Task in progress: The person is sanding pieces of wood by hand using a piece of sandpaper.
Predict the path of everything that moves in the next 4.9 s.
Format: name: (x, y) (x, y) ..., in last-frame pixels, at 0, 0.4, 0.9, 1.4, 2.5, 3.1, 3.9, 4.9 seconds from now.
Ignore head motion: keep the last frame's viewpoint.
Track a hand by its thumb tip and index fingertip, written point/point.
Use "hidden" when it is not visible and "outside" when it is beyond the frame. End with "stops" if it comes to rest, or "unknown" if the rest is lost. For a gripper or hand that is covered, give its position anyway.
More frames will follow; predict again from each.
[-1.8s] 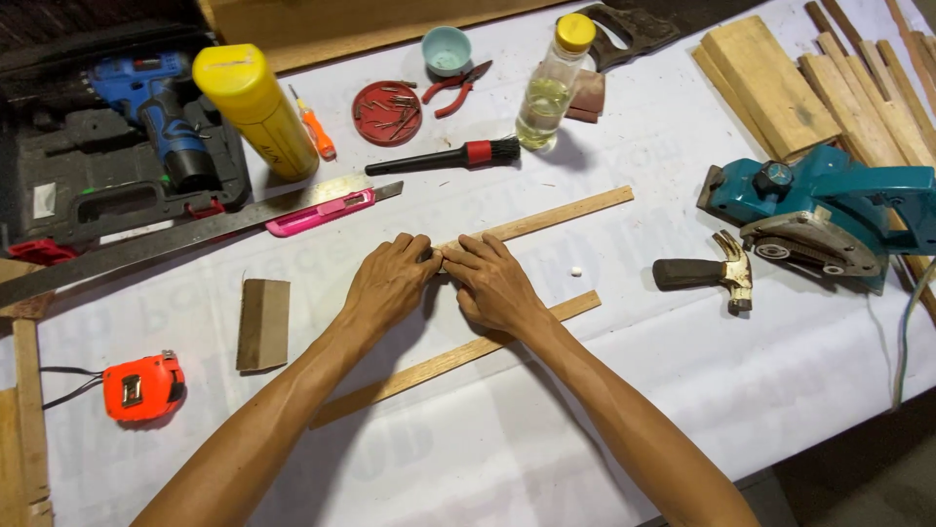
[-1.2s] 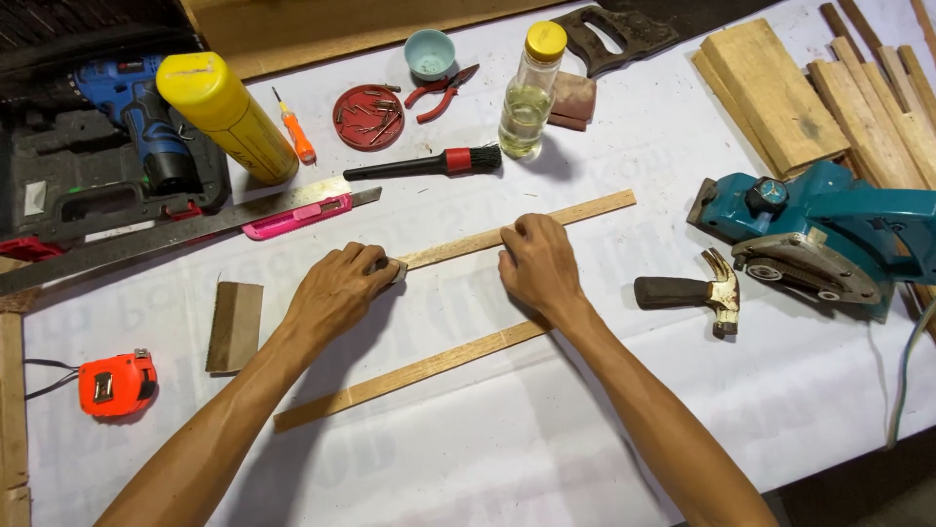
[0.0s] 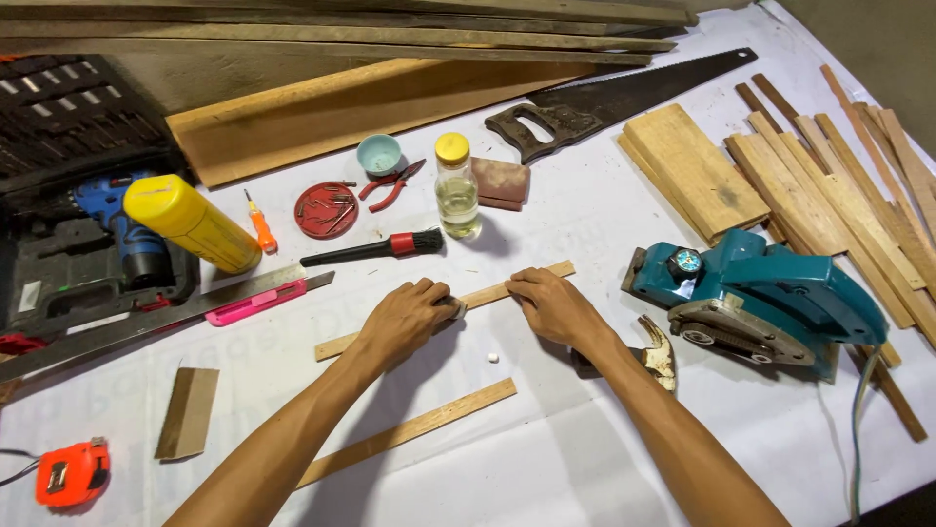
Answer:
worn grey sandpaper piece: (453, 309) (498, 294) (464, 305) (543, 275) (559, 268) (485, 300) (520, 282) (512, 289)
left hand: (439, 320)/(448, 312) (491, 308)/(497, 300) (448, 318)/(461, 306) (536, 287)/(539, 279) (549, 276)/(552, 274) (476, 309)/(486, 300) (509, 292)/(521, 283) (502, 300)/(510, 293)
right hand: (522, 299)/(510, 287) (533, 297)/(520, 283) (565, 285)/(551, 262) (574, 280)/(559, 254) (571, 272)/(566, 257) (574, 268)/(571, 260) stops

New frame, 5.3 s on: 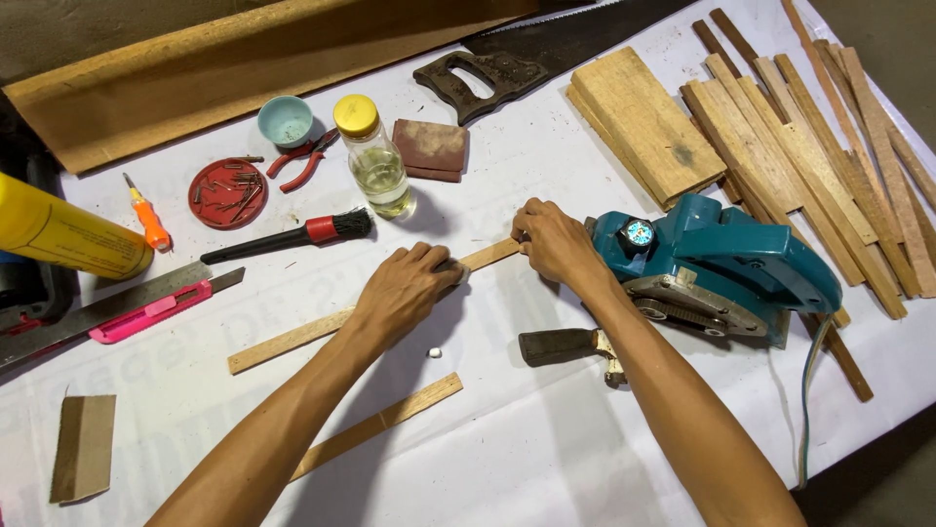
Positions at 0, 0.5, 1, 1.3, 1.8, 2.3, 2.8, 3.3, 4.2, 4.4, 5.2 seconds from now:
worn grey sandpaper piece: (453, 272) (480, 256) (377, 307) (291, 344) (253, 344) (251, 347) (253, 359) (256, 379) (160, 402) (161, 393) (149, 395)
thin pale wooden strip: (383, 302) (383, 300) (384, 299) (384, 303) (379, 308) (379, 304) (374, 307) (390, 298) (323, 358) (324, 362) (309, 372)
left hand: (439, 285)/(454, 274) (474, 270)/(476, 265) (361, 321)/(381, 307) (276, 361)/(296, 342) (245, 361)/(247, 345) (251, 363)/(244, 348) (252, 380)/(246, 362) (255, 391)/(253, 378) (161, 399)/(189, 383) (169, 383)/(188, 373) (142, 376)/(167, 370)
right hand: (521, 250)/(520, 240) (527, 244)/(521, 238) (411, 295)/(417, 296) (324, 328)/(324, 326) (294, 334)/(296, 332) (298, 332)/(300, 329) (292, 337)/(297, 336) (284, 351)/(287, 334) (213, 421)/(232, 392) (206, 423)/(230, 392) (189, 424)/(199, 400)

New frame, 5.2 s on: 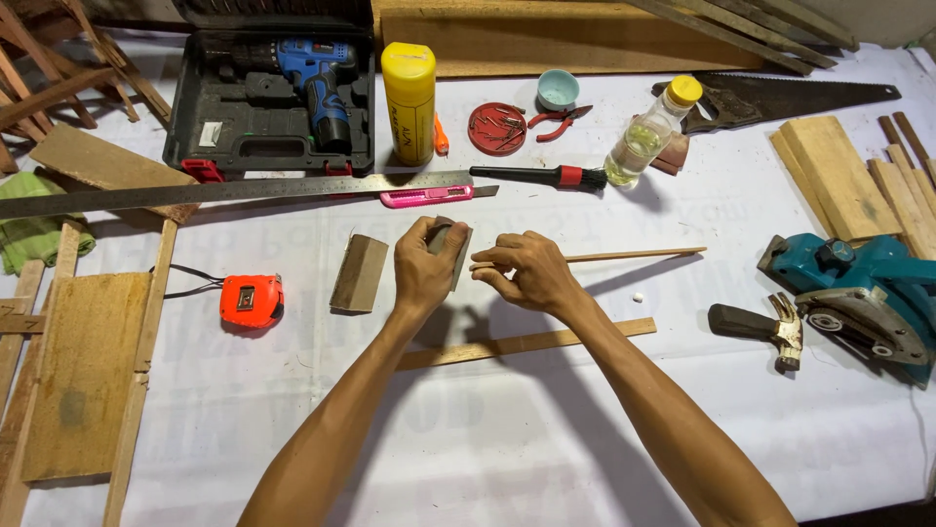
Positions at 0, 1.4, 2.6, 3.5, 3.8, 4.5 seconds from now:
worn grey sandpaper piece: (449, 246) (449, 244) (434, 265) (707, 249) (727, 244) (721, 224)
thin pale wooden strip: (588, 258) (586, 264) (564, 265) (543, 257) (552, 255) (561, 255)
left hand: (465, 225)/(457, 234) (474, 245)/(458, 246) (445, 263)/(433, 263) (686, 241)/(680, 227) (709, 245)/(712, 236) (710, 251)/(727, 222)
right hand: (475, 275)/(478, 262) (482, 268)/(490, 271) (471, 282)/(461, 246) (706, 281)/(724, 225) (726, 274)/(740, 241) (734, 260)/(732, 231)

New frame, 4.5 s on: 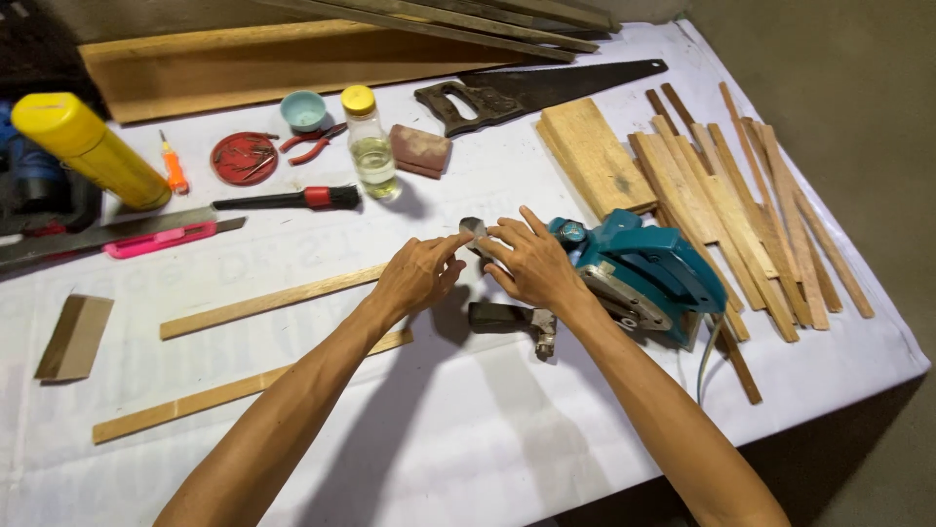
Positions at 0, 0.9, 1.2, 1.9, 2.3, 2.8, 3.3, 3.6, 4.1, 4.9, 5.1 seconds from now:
worn grey sandpaper piece: (475, 234) (468, 255) stops
thin pale wooden strip: (316, 290) (334, 296) stops
thin wooden strip with chalk marks: (256, 384) (277, 387) (277, 333) (322, 252) stops
left hand: (460, 265)/(469, 234) (263, 415)/(248, 398) (264, 351)/(252, 337) (304, 261)/(302, 248) (317, 276)/(304, 253) (324, 295)/(300, 244) (379, 264)/(370, 259) (487, 291)/(484, 284) (646, 255)/(649, 243) (668, 184)/(683, 177) (647, 201)/(626, 200)
right hand: (488, 269)/(481, 241) (316, 384)/(314, 372) (322, 335)/(313, 319) (352, 251)/(347, 238) (345, 261)/(352, 248) (350, 266)/(346, 241) (445, 277)/(452, 259) (556, 327)/(565, 302) (705, 307)/(714, 284) (678, 240)/(691, 235) (682, 242)/(688, 236)

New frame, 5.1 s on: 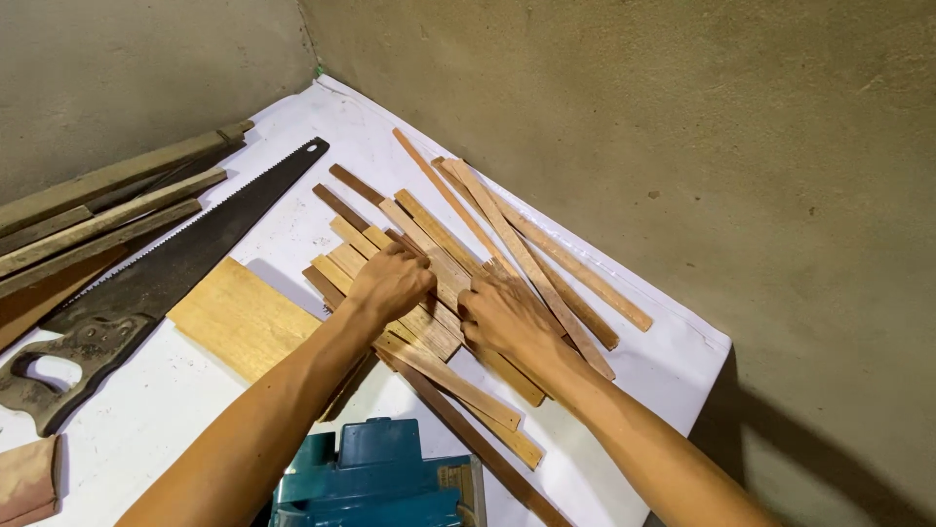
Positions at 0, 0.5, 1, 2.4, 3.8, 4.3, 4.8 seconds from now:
thin tan wooden strip: (468, 285) (469, 285) (466, 279) outside outside outside outside
left hand: (422, 285)/(407, 288) (433, 254)/(421, 254) (448, 296)/(404, 260) outside outside outside outside
right hand: (472, 327)/(476, 314) (484, 291)/(487, 298) (491, 291)/(505, 293) outside outside outside outside

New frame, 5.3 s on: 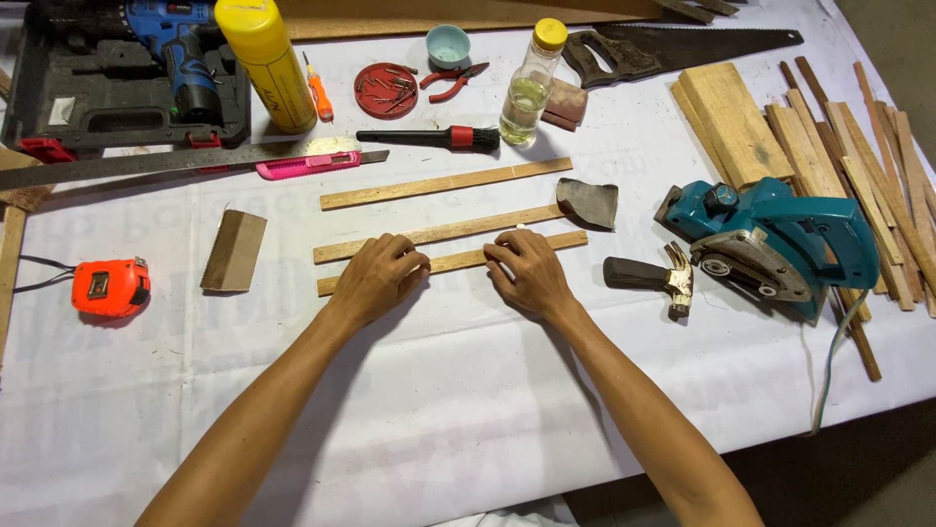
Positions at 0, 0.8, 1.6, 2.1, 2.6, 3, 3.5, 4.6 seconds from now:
orange tape measure: (110, 287) (110, 287) (110, 287) (110, 287) (110, 287) (110, 287) (110, 287) (142, 285)
left hand: (424, 273)/(421, 269) (423, 256)/(423, 239) (432, 266)/(422, 233) (450, 246)/(427, 197) (444, 259)/(416, 204) (447, 251)/(420, 207) (377, 279)/(368, 245) (152, 320)/(117, 251)
right hand: (490, 264)/(489, 250) (515, 248)/(520, 220) (509, 246)/(522, 214) (483, 217)/(497, 178) (472, 232)/(491, 184) (464, 243)/(488, 186) (466, 238)/(460, 185) (163, 271)/(139, 252)

